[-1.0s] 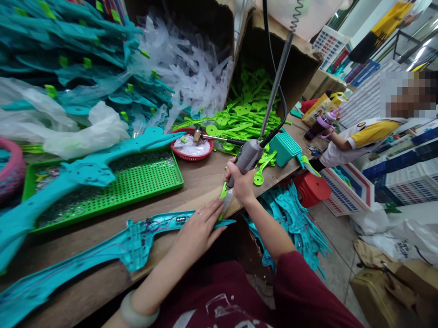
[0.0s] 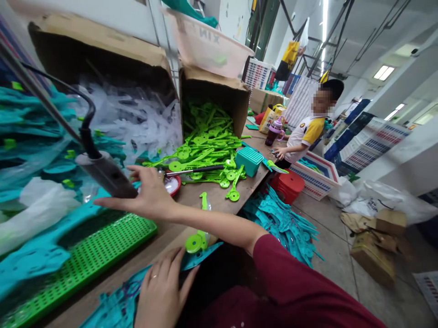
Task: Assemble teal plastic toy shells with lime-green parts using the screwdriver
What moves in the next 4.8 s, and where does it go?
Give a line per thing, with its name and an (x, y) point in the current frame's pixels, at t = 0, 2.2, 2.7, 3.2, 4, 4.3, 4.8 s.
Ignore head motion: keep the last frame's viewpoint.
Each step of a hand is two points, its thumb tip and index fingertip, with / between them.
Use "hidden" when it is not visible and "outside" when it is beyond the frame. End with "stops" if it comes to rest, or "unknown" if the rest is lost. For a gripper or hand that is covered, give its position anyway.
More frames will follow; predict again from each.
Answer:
grey electric screwdriver: (109, 176) (68, 196) stops
lime-green cover with translucent blade: (203, 226) (194, 222) (197, 223) (195, 222) (200, 221) (200, 221) (200, 217)
long teal toy shell with wiring: (120, 305) (90, 324) stops
left hand: (194, 267)/(189, 250) (192, 187)/(195, 191) (189, 187)/(191, 189) unknown
right hand: (97, 208)/(115, 181) (191, 183)/(195, 189) (191, 190)/(191, 189) (186, 196)/(190, 189) (185, 200)/(189, 190) (186, 200)/(187, 190) (186, 192)/(192, 191)

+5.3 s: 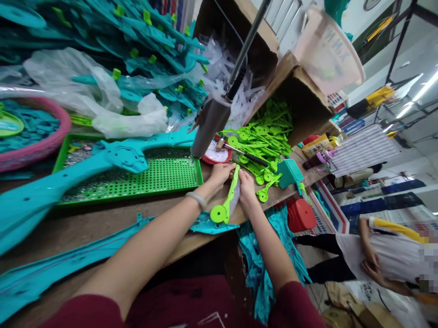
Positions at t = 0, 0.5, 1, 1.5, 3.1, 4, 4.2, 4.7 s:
lime-green cover with translucent blade: (231, 196) (231, 196) (230, 199) (232, 198) (232, 200) (256, 172) stops
long teal toy shell with wiring: (137, 228) (137, 228) (137, 228) (137, 228) (137, 228) (137, 228) (137, 228) (150, 238)
left hand: (236, 162)/(235, 163) (237, 164)/(236, 164) (238, 166)/(234, 166) (239, 167)/(235, 165) (239, 167)/(235, 165) (240, 171)/(235, 174) (236, 174)/(234, 177) (211, 225)/(211, 217)
right hand: (237, 168)/(236, 174) (238, 169)/(240, 169) (234, 173)/(237, 170) (235, 174)/(238, 169) (236, 171)/(241, 166) (276, 170)/(279, 173) (271, 176)/(277, 172) (217, 222)/(218, 221)

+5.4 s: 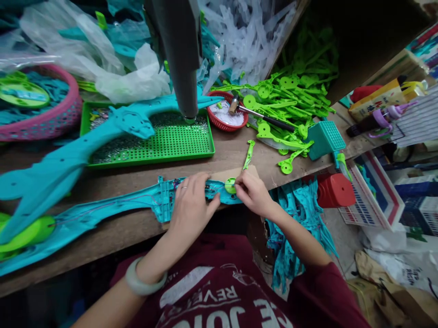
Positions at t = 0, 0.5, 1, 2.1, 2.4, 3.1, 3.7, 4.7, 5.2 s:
lime-green ribbed arm half: (246, 162) (248, 161) (248, 161) (249, 169) (251, 168) (250, 171) (250, 171) (252, 168) (253, 166)
long teal toy shell with wiring: (164, 199) (144, 201) (145, 200) (170, 200) stops
left hand: (216, 191)/(213, 176) (193, 196)/(181, 177) (193, 196)/(188, 184) (240, 198)/(244, 192) (241, 194)/(243, 196) (231, 197)/(236, 193) (237, 182)/(246, 177) (249, 180)/(251, 181) (255, 177)/(257, 181)
right hand: (236, 185)/(237, 191) (237, 178)/(236, 180) (230, 173)/(226, 175) (248, 192)/(246, 196) (248, 193)/(245, 199) (279, 179)/(275, 182) (245, 188)/(244, 190) (255, 181)/(252, 183) (259, 177)/(253, 180)

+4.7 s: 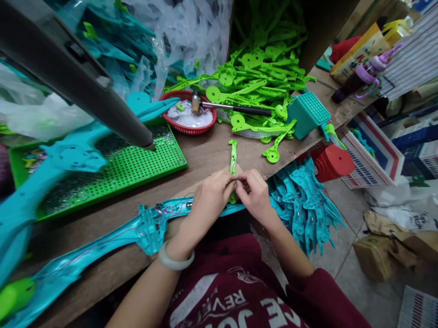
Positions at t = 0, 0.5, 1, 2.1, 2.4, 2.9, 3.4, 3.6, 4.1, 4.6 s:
left hand: (233, 182)/(236, 182) (238, 177)/(242, 180) (235, 176)/(238, 179) (225, 201)/(223, 198) (223, 199)/(223, 197) (222, 198)/(224, 197) (193, 198)/(195, 187) (210, 188)/(210, 182) (217, 185)/(217, 188) (218, 197)/(223, 197)
right hand: (239, 182)/(236, 184) (242, 175)/(238, 180) (237, 176)/(232, 176) (228, 186)/(228, 186) (224, 189)/(229, 187) (230, 188)/(228, 189) (227, 193)/(223, 196) (224, 195)/(224, 198) (224, 194)/(224, 198) (228, 192)/(226, 196)

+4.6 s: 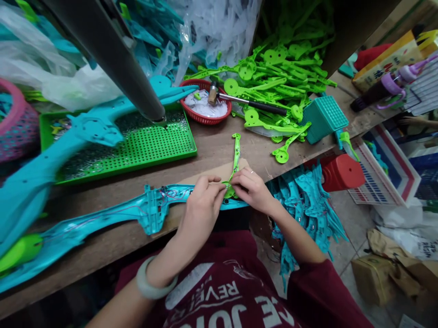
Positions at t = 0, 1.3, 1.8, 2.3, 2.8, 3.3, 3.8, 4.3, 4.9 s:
left hand: (222, 188)/(227, 189) (235, 188)/(234, 189) (236, 187)/(236, 189) (235, 187)/(237, 189) (234, 188)/(237, 190) (240, 183)/(242, 182) (236, 179)/(237, 181) stops
right hand: (233, 185)/(230, 189) (245, 189)/(242, 189) (245, 186)/(243, 190) (245, 186)/(242, 191) (245, 187)/(241, 191) (245, 183)/(242, 188) (244, 178)/(244, 178) (244, 179)/(238, 180) (242, 182)/(245, 176)

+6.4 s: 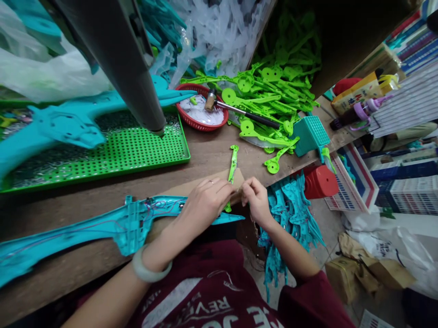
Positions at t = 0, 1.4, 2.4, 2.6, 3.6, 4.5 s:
left hand: (233, 193)/(233, 195) (232, 191)/(233, 195) (233, 191)/(234, 194) (233, 191)/(233, 194) (230, 195)/(230, 197) (216, 203)/(220, 201)
right hand: (240, 184)/(241, 192) (242, 177)/(246, 192) (238, 184)/(243, 198) (236, 182)/(243, 198) (235, 186)/(238, 199) (231, 188)/(232, 191)

